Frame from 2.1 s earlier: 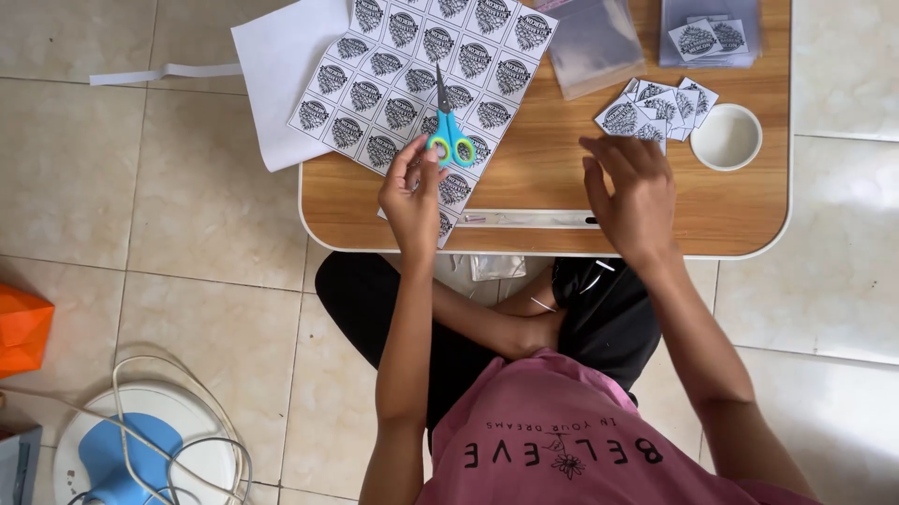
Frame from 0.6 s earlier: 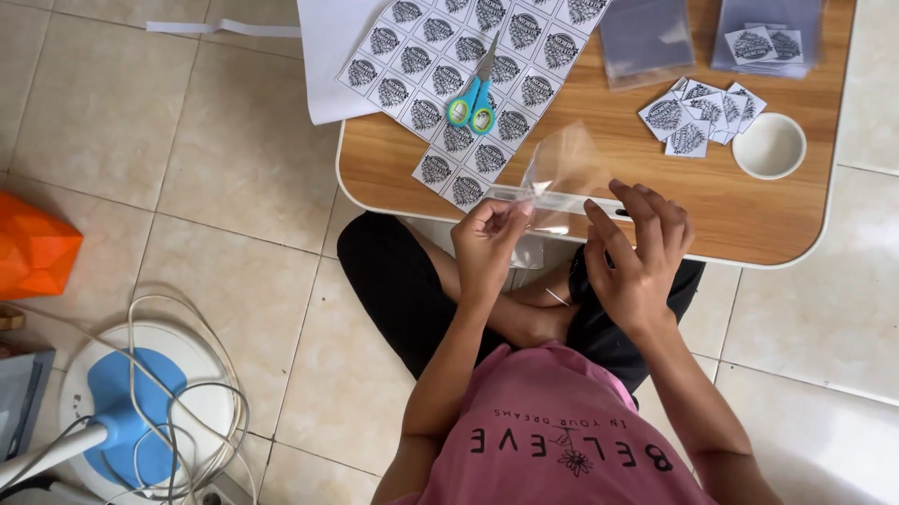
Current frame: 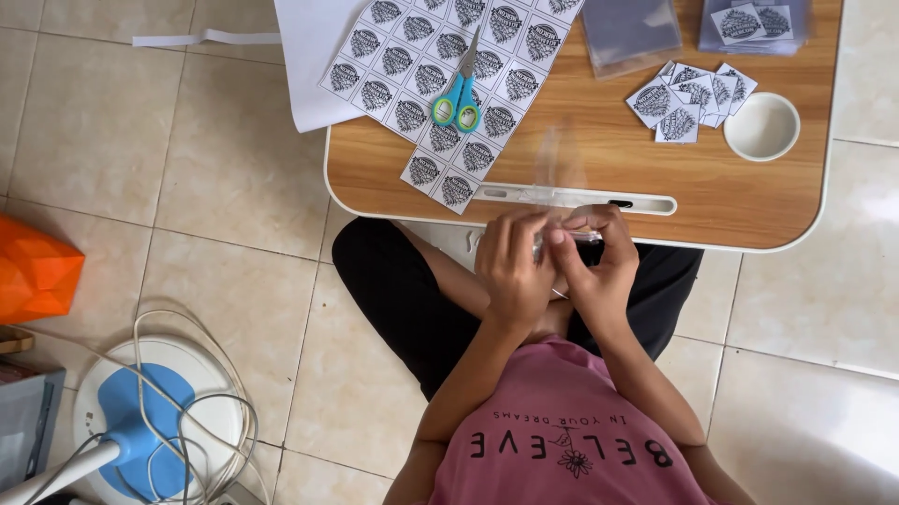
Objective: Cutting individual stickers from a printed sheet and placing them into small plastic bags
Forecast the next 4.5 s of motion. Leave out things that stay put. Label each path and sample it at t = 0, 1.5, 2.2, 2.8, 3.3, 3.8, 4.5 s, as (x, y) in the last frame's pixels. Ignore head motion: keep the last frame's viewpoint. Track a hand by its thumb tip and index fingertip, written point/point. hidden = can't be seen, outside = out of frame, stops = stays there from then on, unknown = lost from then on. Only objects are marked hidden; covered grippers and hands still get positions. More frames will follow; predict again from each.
clear plastic bag: (559, 196) (572, 236) (578, 248) (596, 230) (561, 223) (557, 233) (553, 249)
left hand: (564, 217)/(550, 217) (568, 238)/(553, 214) (547, 232)/(528, 202) (549, 242)/(554, 229) (534, 229)/(535, 230) (537, 237)/(541, 230) (532, 244)/(548, 217)
right hand: (550, 232)/(563, 226) (601, 214)/(588, 219) (631, 224)/(610, 233) (626, 209)/(639, 198) (594, 232)/(593, 204) (609, 242)/(596, 219) (612, 266)/(554, 241)

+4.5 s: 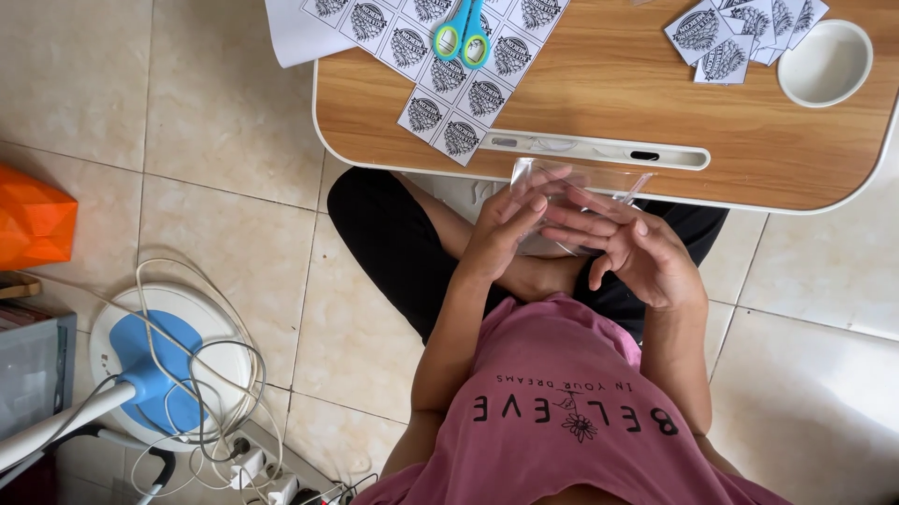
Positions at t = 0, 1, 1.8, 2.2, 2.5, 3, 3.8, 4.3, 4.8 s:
clear plastic bag: (573, 205) (570, 204) (540, 203) (526, 188) (534, 189) (525, 183) (532, 180) (547, 187) (560, 194)
cut square logo sticker: (697, 29) (697, 29) (697, 29) (697, 29) (697, 29) (699, 57) (581, 205) (583, 201) (581, 217)
left hand: (547, 198)/(567, 165) (517, 199)/(558, 153) (541, 204)/(509, 128) (496, 176)/(488, 109) (495, 166)/(500, 103) (493, 159)/(498, 98) (490, 157)/(498, 104) (519, 172)/(528, 117) (512, 171)/(545, 122)
right hand: (638, 224)/(571, 193) (638, 227)/(595, 163) (621, 215)/(558, 172) (712, 96)/(728, 56) (678, 45)/(733, 11) (696, 86)/(731, 59) (585, 232)/(617, 194) (580, 217)/(619, 190) (579, 242)/(614, 203)

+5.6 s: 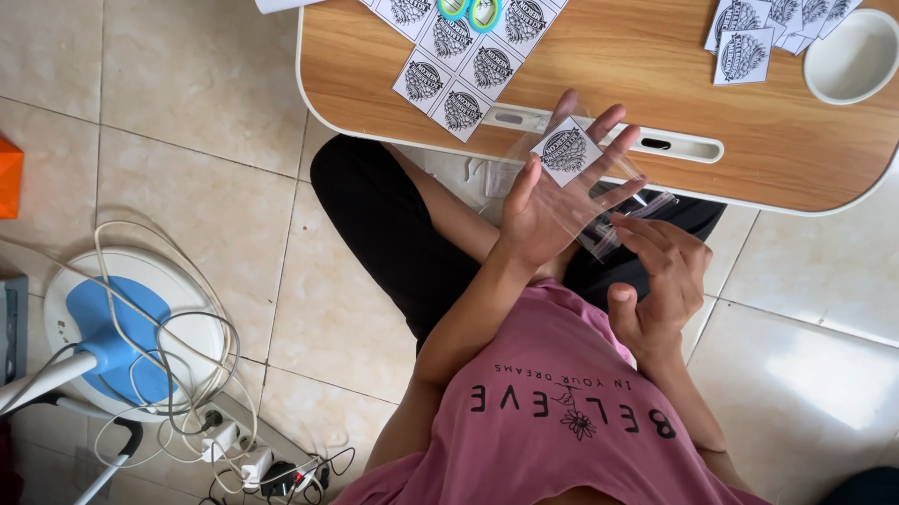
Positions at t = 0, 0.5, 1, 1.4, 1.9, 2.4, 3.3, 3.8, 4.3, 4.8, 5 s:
clear plastic bag: (583, 180) (595, 185) (600, 177) (588, 180) (593, 182) (603, 178) (637, 141) (665, 136) (622, 161) (613, 168) (588, 183)
cut square logo sticker: (566, 151) (581, 161) (579, 155) (564, 151) (569, 158) (574, 153) (573, 160) (611, 166) (588, 208) (592, 212) (582, 227)
left hand: (540, 158)/(573, 93) (552, 165)/(596, 103) (558, 171)/(601, 103) (544, 164)/(578, 99) (563, 191)/(589, 110) (554, 187)/(592, 112) (561, 163)/(561, 169) (599, 175)/(587, 181) (594, 192)/(595, 187) (591, 183)/(600, 171) (559, 160)/(567, 149)
right hand: (613, 276)/(621, 235) (589, 269)/(593, 205) (587, 265)/(587, 194) (579, 265)/(594, 197) (577, 260)/(582, 197) (600, 230)/(602, 224) (703, 208)/(726, 189) (640, 185)/(634, 183) (604, 195)/(608, 189) (625, 186)/(611, 195) (606, 201)/(600, 208)

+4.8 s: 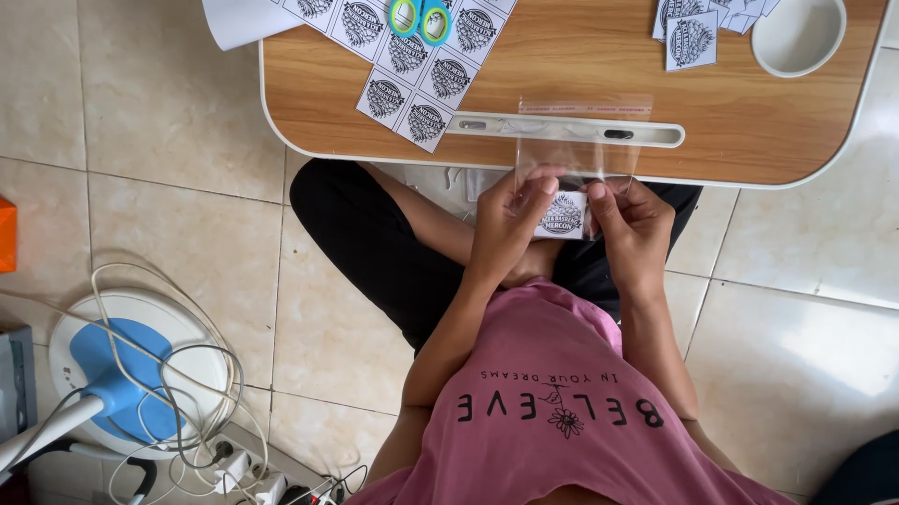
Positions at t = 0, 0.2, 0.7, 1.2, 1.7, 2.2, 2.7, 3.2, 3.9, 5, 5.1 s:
clear plastic bag: (579, 168) (555, 185) (551, 195) (556, 197) (570, 211) (566, 203) (560, 191) (561, 189) (699, 60) outside outside
cut square logo sticker: (560, 215) (553, 230) (548, 237) (549, 235) (560, 246) (551, 228) (546, 206) (540, 215) (680, 120) outside outside
left hand: (558, 185)/(566, 173) (524, 166)/(532, 155) (519, 169)/(512, 146) (526, 170)/(528, 150) (548, 184)/(551, 160) (542, 185)/(546, 161) (546, 180)/(536, 176) (533, 170)/(528, 139) (523, 64)/(530, 39) outside outside
right hand: (593, 184)/(582, 194) (578, 201)/(574, 208) (573, 206)/(568, 213) (598, 188)/(593, 168) (619, 174)/(614, 161) (616, 176)/(611, 187) (617, 207)/(584, 210) (630, 197)/(634, 132) (722, 103)/(718, 95) outside outside

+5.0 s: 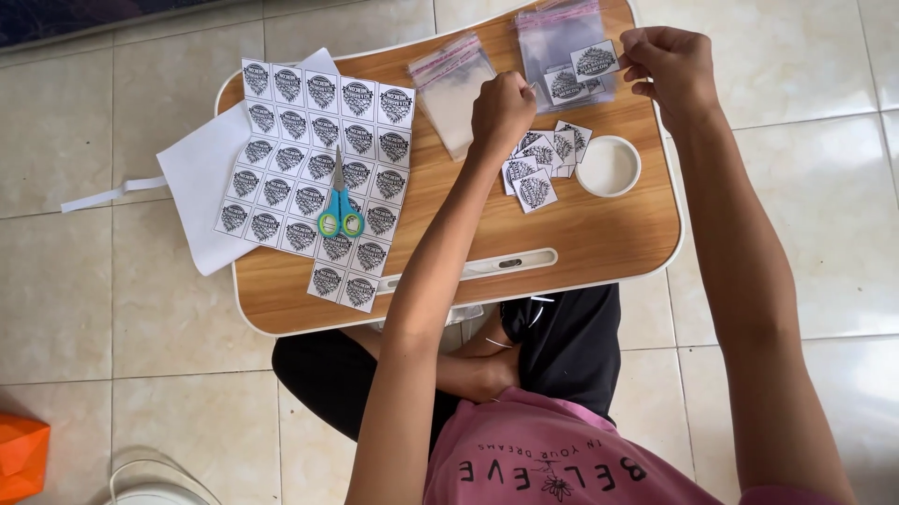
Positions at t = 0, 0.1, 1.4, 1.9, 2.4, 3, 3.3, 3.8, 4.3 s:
clear plastic bag: (569, 49) (567, 51) (565, 124) stops
cut square logo sticker: (594, 60) (589, 67) (570, 107) stops
clear plastic bag: (455, 95) (455, 95) (455, 95) (455, 95) (455, 95) (455, 95) (455, 95) (485, 110) (478, 135)
left hand: (527, 93)/(528, 105) (532, 90)/(529, 103) (533, 62)/(516, 52) (535, 92)/(525, 69) (460, 261)/(471, 249) (479, 260)/(482, 259) (482, 264)/(481, 255) stops
right hand: (628, 43)/(622, 43) (624, 52)/(617, 48) (570, 105)/(637, 32) (616, 98)/(630, 65) (788, 483)/outside outside (500, 162)/(504, 161) (469, 166)/(489, 131) (506, 151)/(507, 130)

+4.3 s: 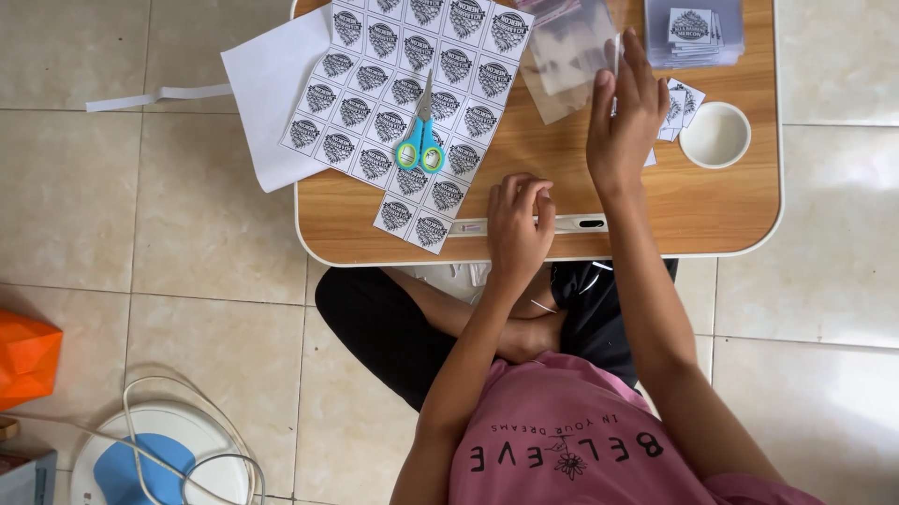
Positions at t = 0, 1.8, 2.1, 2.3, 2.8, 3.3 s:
clear plastic bag: (576, 49) (543, 171) (544, 169) (542, 172) (546, 174) (539, 173)
left hand: (543, 201)/(548, 185) (513, 183)/(517, 202) (513, 182)/(517, 203) (512, 181)/(515, 202) (514, 184)/(517, 205) (503, 187)/(507, 207)

